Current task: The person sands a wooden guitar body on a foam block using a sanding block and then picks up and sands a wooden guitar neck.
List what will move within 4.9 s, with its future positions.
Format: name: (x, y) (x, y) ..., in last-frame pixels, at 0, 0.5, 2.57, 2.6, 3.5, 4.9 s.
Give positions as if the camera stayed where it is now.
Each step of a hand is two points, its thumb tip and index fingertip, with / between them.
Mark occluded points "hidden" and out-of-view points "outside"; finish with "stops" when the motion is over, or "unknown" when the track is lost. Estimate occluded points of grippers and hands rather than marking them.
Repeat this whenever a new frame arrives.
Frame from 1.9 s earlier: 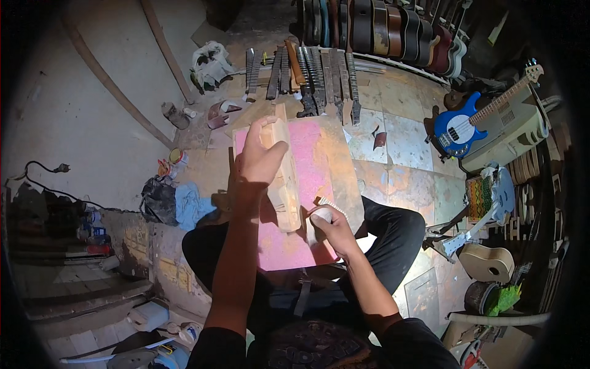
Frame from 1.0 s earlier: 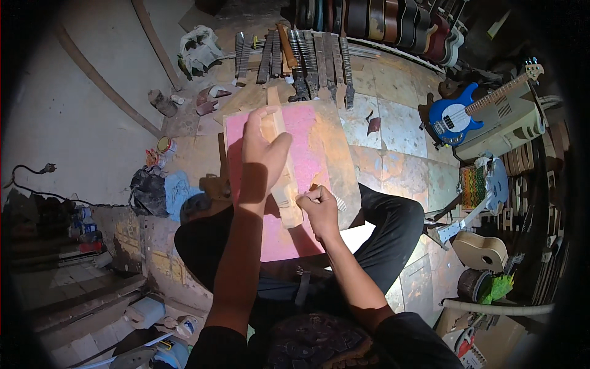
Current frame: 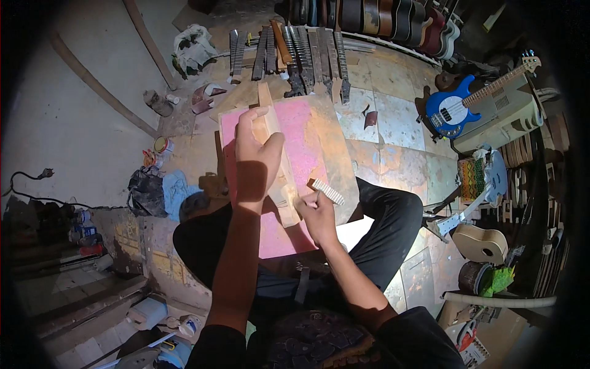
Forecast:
unfinished wooden guitar body: (277, 168) (275, 168) (261, 159) (260, 160) (275, 163) (273, 164)
folded piece of sandpaper: (305, 203) (301, 202) (284, 186) (282, 191) (296, 190) (300, 210)
left hand: (276, 139)/(266, 114) (276, 136)/(264, 110) (254, 134)/(244, 111) (252, 133)/(242, 110) (272, 131)/(259, 109) (275, 129)/(259, 108)
right hand: (294, 203)/(300, 205) (293, 201)/(297, 203) (277, 195)/(285, 195) (276, 201)/(284, 200) (286, 195)/(296, 198) (292, 209)/(298, 210)

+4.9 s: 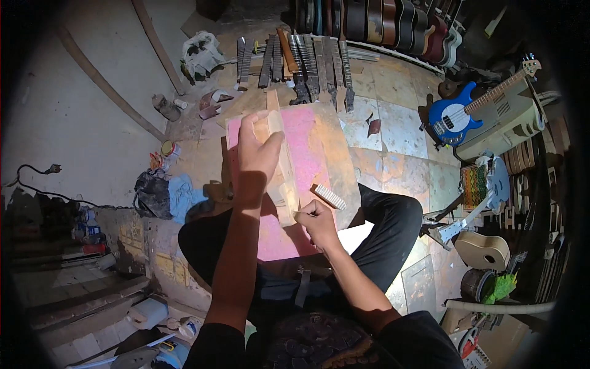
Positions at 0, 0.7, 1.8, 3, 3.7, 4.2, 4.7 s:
folded piece of sandpaper: (303, 213) (303, 206) (301, 199) (303, 196) (295, 194) (294, 213) (294, 189)
left hand: (280, 134)/(266, 114) (277, 134)/(266, 113) (277, 132)/(263, 113) (281, 136)/(268, 113) (266, 131)/(253, 113) (264, 127)/(252, 109) (267, 125)/(254, 108)
right hand: (296, 211)/(302, 213) (296, 208)/(302, 209) (294, 205)/(301, 206) (295, 203)/(301, 206) (286, 201)/(295, 203) (288, 209)/(296, 211) (286, 197)/(295, 198)

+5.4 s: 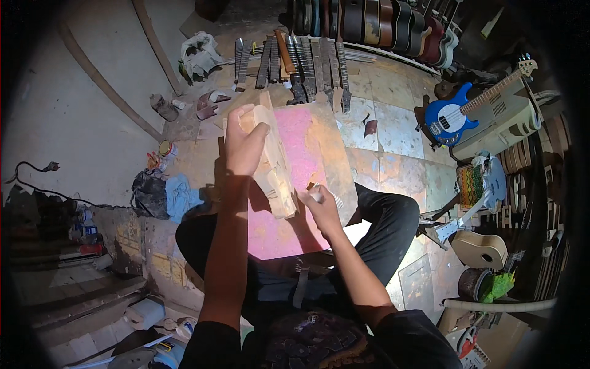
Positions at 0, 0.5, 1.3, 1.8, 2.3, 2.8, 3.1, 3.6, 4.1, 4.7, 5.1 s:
unfinished wooden guitar body: (271, 161) (272, 164) (272, 161) (270, 157) (273, 156) (265, 154) (262, 154) (259, 158) (268, 156) stops
folded piece of sandpaper: (313, 195) (305, 213) (297, 180) (296, 179) (291, 168) (283, 158) (280, 157) (279, 163) (286, 160) (283, 166) (288, 159)
left hand: (264, 125)/(253, 107) (266, 131)/(254, 114) (267, 129)/(255, 112) (263, 123)/(250, 107) (268, 120)/(256, 105) (255, 121)/(242, 106) (250, 125)/(236, 109) (253, 128)/(239, 111) (261, 127)/(249, 109) (259, 130)/(247, 112) (257, 129)/(244, 114)
right hand: (298, 197)/(307, 197) (292, 219)/(298, 210) (285, 187)/(290, 180) (291, 181)/(294, 177) (283, 168)/(288, 165) (275, 166)/(280, 162) (269, 166)/(275, 162) (269, 169)/(276, 165) (275, 167)/(281, 164) (272, 172)/(278, 166) (285, 153)/(290, 156)

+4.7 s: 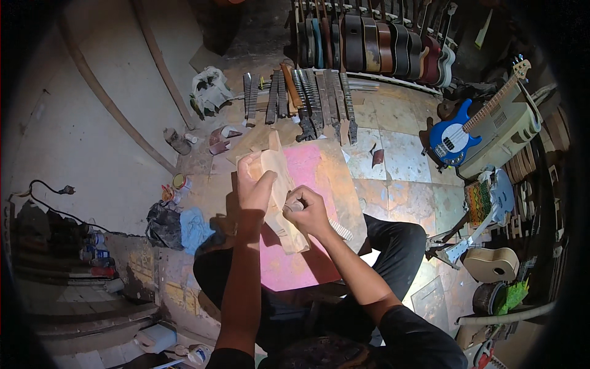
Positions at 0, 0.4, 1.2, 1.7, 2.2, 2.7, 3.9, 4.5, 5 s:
unfinished wooden guitar body: (277, 197) (278, 198) (279, 198) (275, 199) (281, 199) (285, 200) (288, 203) (283, 202) (288, 201)
folded piece of sandpaper: (294, 205) (298, 198) (318, 188) (296, 200) (303, 205) (305, 208) (311, 239) (312, 238) (311, 225)
left hand: (271, 172)/(258, 155) (269, 171)/(255, 156) (270, 173)/(255, 155) (269, 173)/(255, 157) (276, 171)/(264, 156) (282, 169)/(268, 152) (286, 171)/(273, 154) (281, 168)/(267, 152) (281, 168)/(267, 152)
right hand: (284, 210)/(290, 204) (295, 192)/(300, 195) (310, 189)/(313, 194) (287, 205)/(289, 203) (293, 209)/(297, 207) (299, 211)/(304, 209) (305, 236)/(313, 236) (303, 241)/(310, 242) (303, 233)/(310, 234)

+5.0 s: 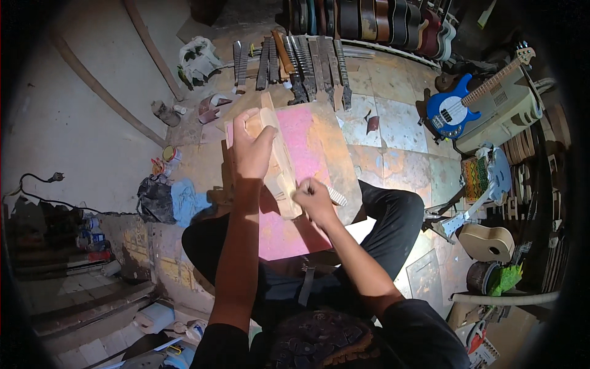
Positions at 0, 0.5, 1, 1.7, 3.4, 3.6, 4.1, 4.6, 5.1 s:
unfinished wooden guitar body: (276, 163) (268, 161) (265, 158) (255, 158) (255, 177) (253, 177) (259, 177) (291, 178) (284, 173)
folded piece of sandpaper: (301, 189) (297, 189) (281, 155) (279, 163) (314, 210) (314, 209) (332, 212) (358, 196) (342, 192)
left hand: (267, 128)/(253, 112) (260, 127)/(247, 111) (252, 125)/(239, 109) (239, 125)/(227, 112) (245, 204)/(221, 174) (245, 204)/(224, 175) (248, 192)/(234, 175) (265, 203)/(253, 186) (270, 186)/(261, 168)
right hand: (292, 198)/(301, 199) (288, 198)/(296, 197) (269, 165)/(278, 161) (268, 175)/(281, 163) (307, 214)/(309, 212) (309, 210)/(313, 207) (329, 197)/(325, 197) (356, 189)/(348, 178) (338, 205)/(335, 185)

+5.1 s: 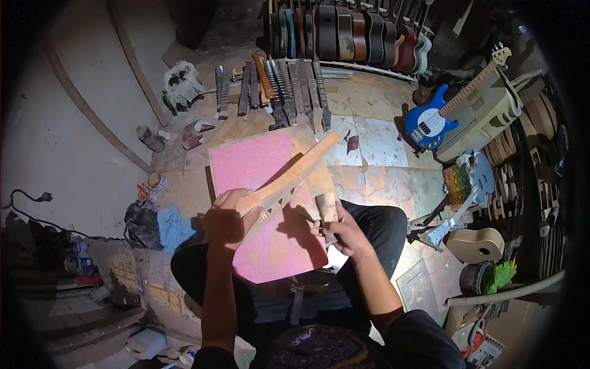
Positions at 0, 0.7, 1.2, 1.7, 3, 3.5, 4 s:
unfinished wooden guitar body: (270, 197) (280, 192) (283, 199) (284, 200) (287, 203) (280, 201) (282, 199)
folded piece of sandpaper: (327, 212) (333, 206) (310, 206) (294, 203) (297, 196) (287, 205) (296, 192)
left hand: (257, 210)/(248, 193) (267, 213)/(257, 196) (277, 221)/(267, 206) (281, 221)/(270, 208) (281, 222)/(270, 211) (275, 218)/(263, 206) (277, 216)/(262, 205)
right hand: (324, 225)/(320, 206) (330, 206)/(331, 205) (307, 212)/(308, 199) (299, 226)/(287, 205) (300, 216)/(291, 199) (299, 217)/(287, 200) (297, 209)/(289, 192)

